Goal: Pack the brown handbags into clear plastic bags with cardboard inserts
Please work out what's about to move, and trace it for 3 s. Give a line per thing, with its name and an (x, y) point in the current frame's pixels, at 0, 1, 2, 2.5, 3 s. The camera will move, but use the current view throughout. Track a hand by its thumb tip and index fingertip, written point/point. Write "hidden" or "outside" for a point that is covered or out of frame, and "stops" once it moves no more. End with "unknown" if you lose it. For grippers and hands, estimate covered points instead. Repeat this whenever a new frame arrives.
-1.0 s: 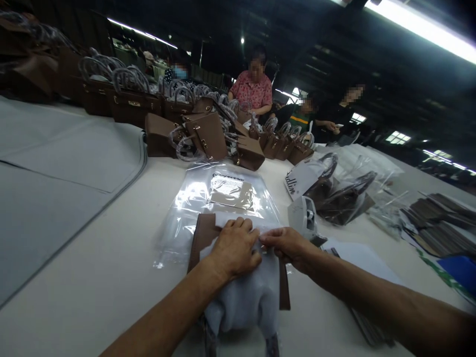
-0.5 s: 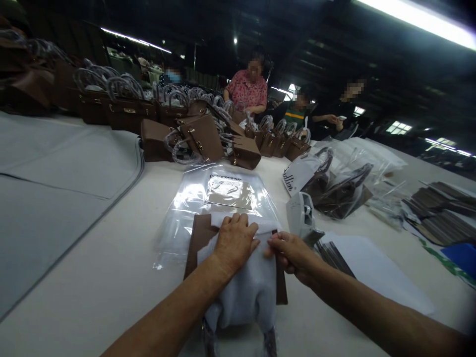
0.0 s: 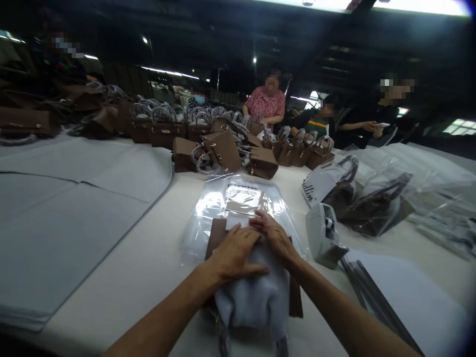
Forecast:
brown handbag with white wrap: (253, 278) (243, 282) (249, 282) (263, 286) (268, 291)
left hand: (264, 271)/(259, 235) (235, 244)/(238, 239) (236, 244)/(239, 239) (234, 248)/(233, 223) (234, 246)/(239, 233)
right hand: (267, 215)/(256, 211) (282, 247)/(275, 236) unknown

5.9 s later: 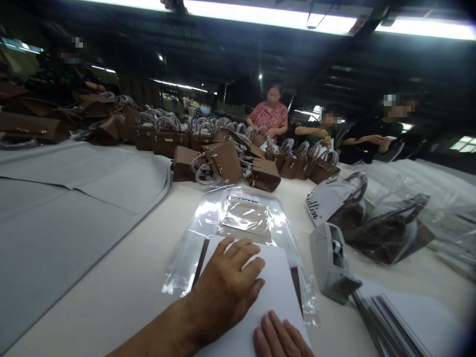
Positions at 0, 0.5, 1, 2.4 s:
white card sheet: (249, 302) (254, 274) (250, 261) (249, 269)
left hand: (260, 279)/(268, 266) (256, 288)/(262, 260) (250, 269)/(257, 261) (224, 231)/(221, 236)

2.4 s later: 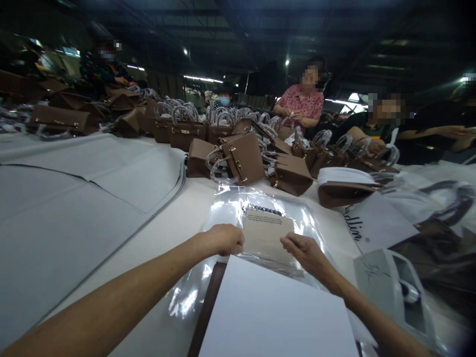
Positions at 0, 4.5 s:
brown handbag with white wrap: (264, 322) outside
white card sheet: (275, 317) outside
clear plastic bag with logo: (260, 243) (272, 261)
tan cardboard insert: (266, 238) (276, 263)
left hand: (240, 250)/(236, 256) (221, 283)/(227, 279)
right hand: (283, 240)/(293, 253) outside

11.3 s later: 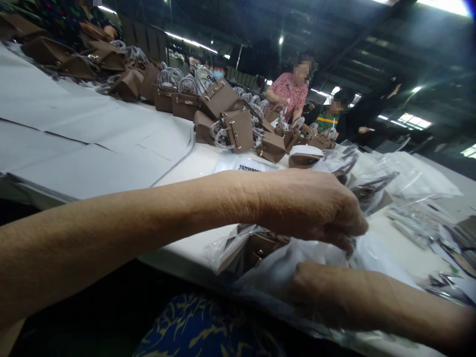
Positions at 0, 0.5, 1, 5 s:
clear plastic bag with logo: (290, 278) (292, 278) (310, 250) hidden
brown handbag with white wrap: (305, 157) (305, 157) (305, 157) (299, 142)
left hand: (347, 250)/(322, 245) (338, 243)/(312, 242) (323, 205)/(297, 208) unknown

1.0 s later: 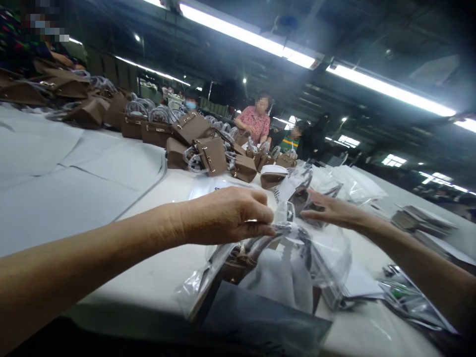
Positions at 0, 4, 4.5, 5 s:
brown handbag with white wrap: (274, 177) (269, 166) hidden hidden
right hand: (296, 216)/(298, 192) (277, 158)/(280, 159) unknown

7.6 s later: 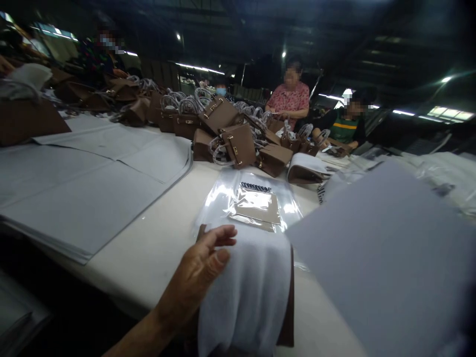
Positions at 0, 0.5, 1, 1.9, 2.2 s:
white card sheet: hidden (242, 289) (252, 272) (245, 251) (245, 251)
left hand: (226, 250)/(233, 230) (214, 253)/(212, 252) (251, 242)/(249, 226) (251, 201)/(249, 185) (245, 194)/(239, 202)

